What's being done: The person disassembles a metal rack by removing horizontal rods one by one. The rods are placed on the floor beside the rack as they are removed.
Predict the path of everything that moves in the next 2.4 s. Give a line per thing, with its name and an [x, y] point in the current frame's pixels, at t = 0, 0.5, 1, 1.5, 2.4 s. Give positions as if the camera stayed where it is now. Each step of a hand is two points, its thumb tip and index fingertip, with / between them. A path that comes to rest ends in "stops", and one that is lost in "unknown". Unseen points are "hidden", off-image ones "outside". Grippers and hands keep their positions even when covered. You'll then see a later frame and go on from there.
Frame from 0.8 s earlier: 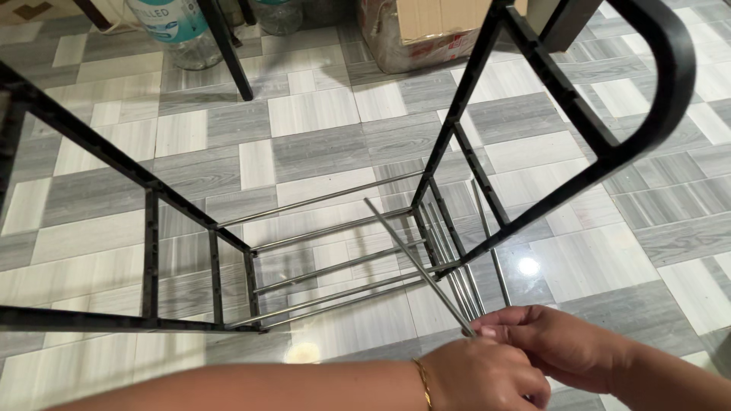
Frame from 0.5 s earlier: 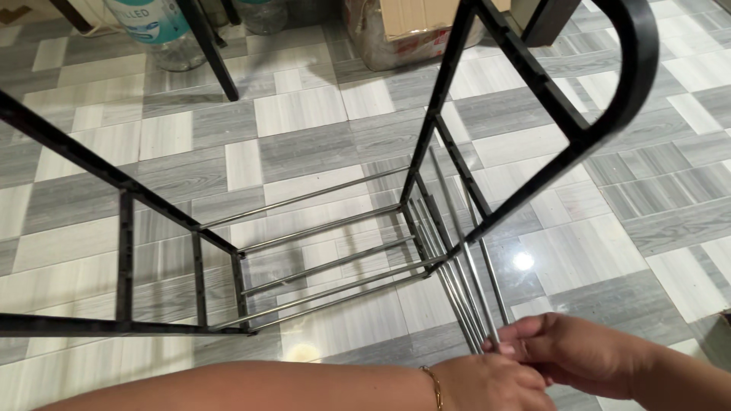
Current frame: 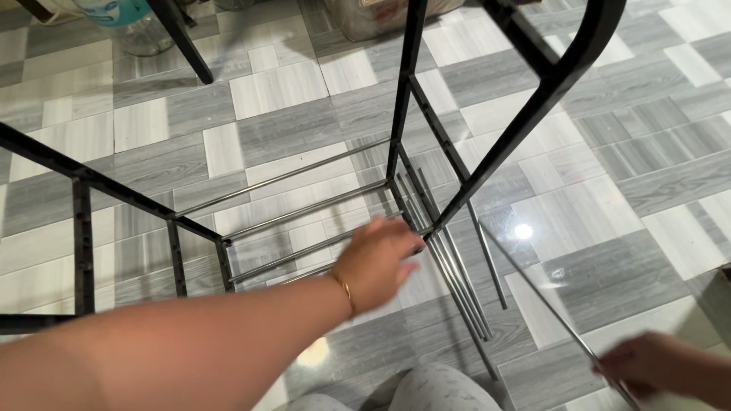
silver metal rod: [557, 315] [496, 288] [491, 279] [486, 281] hidden
black metal rack with silver rods: [308, 209] [314, 204] [324, 199] [321, 202] [272, 217]
left hand: [420, 267]/[426, 251] [426, 225]/[414, 215] [403, 229]/[411, 221] [399, 229]/[408, 222] [367, 191]/[370, 187]
right hand: [598, 370]/[600, 372] [485, 279]/[493, 282] [492, 274]/[503, 281] [480, 268]/[497, 275] [418, 172]/[409, 163]

